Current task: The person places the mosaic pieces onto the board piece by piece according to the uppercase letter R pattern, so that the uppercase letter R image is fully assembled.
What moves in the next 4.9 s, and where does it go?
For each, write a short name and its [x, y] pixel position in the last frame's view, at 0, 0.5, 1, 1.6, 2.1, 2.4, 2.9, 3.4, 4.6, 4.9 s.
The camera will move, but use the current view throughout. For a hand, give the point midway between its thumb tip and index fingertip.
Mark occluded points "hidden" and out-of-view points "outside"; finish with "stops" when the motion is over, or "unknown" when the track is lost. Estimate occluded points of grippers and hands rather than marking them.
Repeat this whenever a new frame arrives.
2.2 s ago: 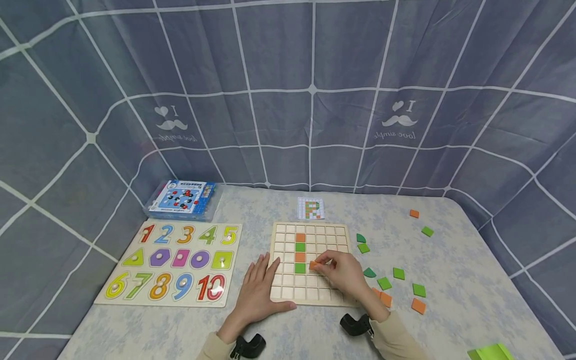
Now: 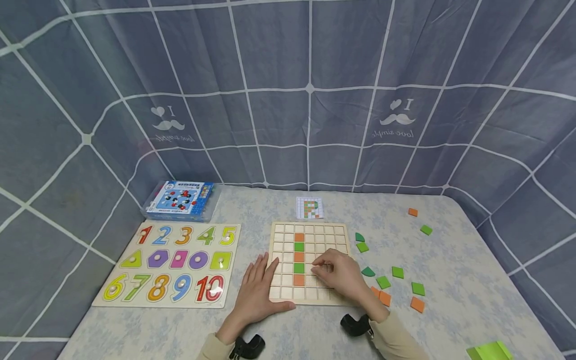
light green square tile: [398, 272] [398, 272] [398, 272] [398, 272] [397, 270] [398, 270] [398, 270] [396, 267] [300, 290] [298, 292]
right hand: [311, 270] [351, 253] [380, 250] [388, 260] [393, 270] [394, 274] [394, 276] [393, 272] [298, 292] [295, 293]

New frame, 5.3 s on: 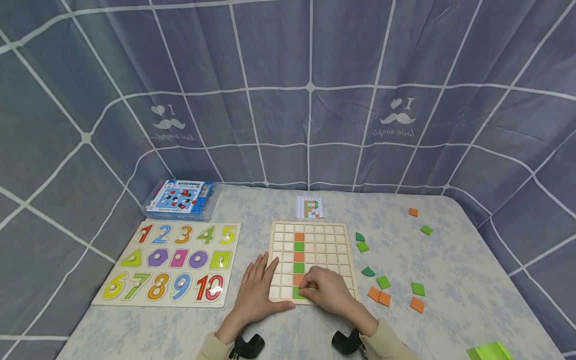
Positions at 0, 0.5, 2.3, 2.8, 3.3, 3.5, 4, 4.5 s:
right hand: [297, 294] [297, 294] [358, 240] [362, 242] [360, 245] [360, 247] [360, 248] [362, 251]

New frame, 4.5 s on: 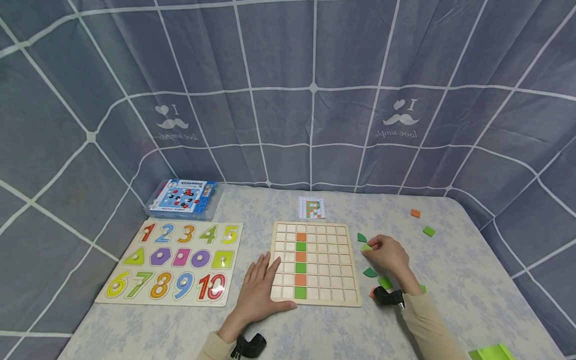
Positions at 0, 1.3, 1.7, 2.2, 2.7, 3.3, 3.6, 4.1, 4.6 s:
light green square tile: [366, 247] [314, 236] stops
right hand: [364, 252] [314, 236] [310, 236] [310, 238] [309, 238] [327, 223] [360, 205] [402, 195] [412, 202]

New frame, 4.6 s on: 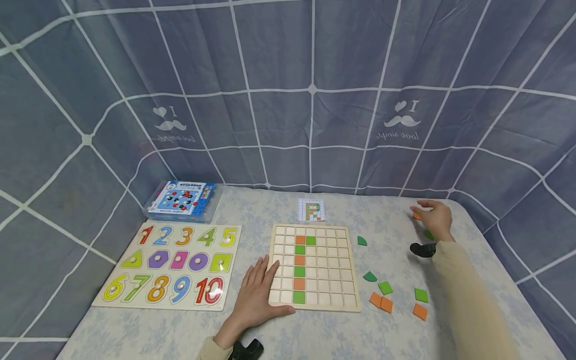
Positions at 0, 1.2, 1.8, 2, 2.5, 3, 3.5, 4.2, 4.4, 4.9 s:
orange square tile: [416, 216] [417, 216] [417, 218] [417, 217] [410, 215] [361, 214] [330, 231] [323, 241] stops
right hand: [413, 205] [413, 215] [415, 217] [415, 217] [406, 215] [359, 215] [328, 233] [319, 242] stops

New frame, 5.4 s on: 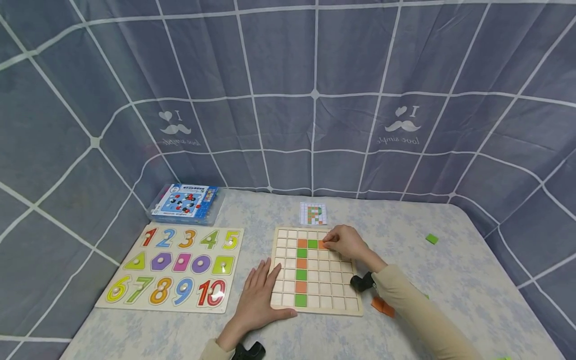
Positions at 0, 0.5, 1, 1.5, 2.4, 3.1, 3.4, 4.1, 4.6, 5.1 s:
dark green quarter-circle tile: [363, 244] [363, 244] [363, 244] [363, 244] [363, 245] [362, 241] [362, 242] [348, 242] [334, 244] [333, 245]
right hand: [320, 245] [321, 245] [334, 235] [351, 232] [358, 238] [358, 243] [358, 245] [344, 241] [329, 243] [329, 244]

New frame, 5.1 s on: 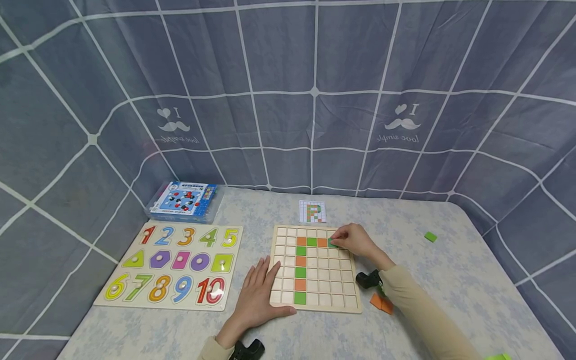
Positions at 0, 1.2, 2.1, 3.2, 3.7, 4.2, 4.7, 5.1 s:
light green square tile: [430, 237] [430, 237] [430, 237] [432, 235] [433, 236] [400, 234] [353, 244] [339, 251]
right hand: [328, 243] [402, 216] [424, 226] [426, 234] [427, 236] [397, 236] [352, 246] [338, 249]

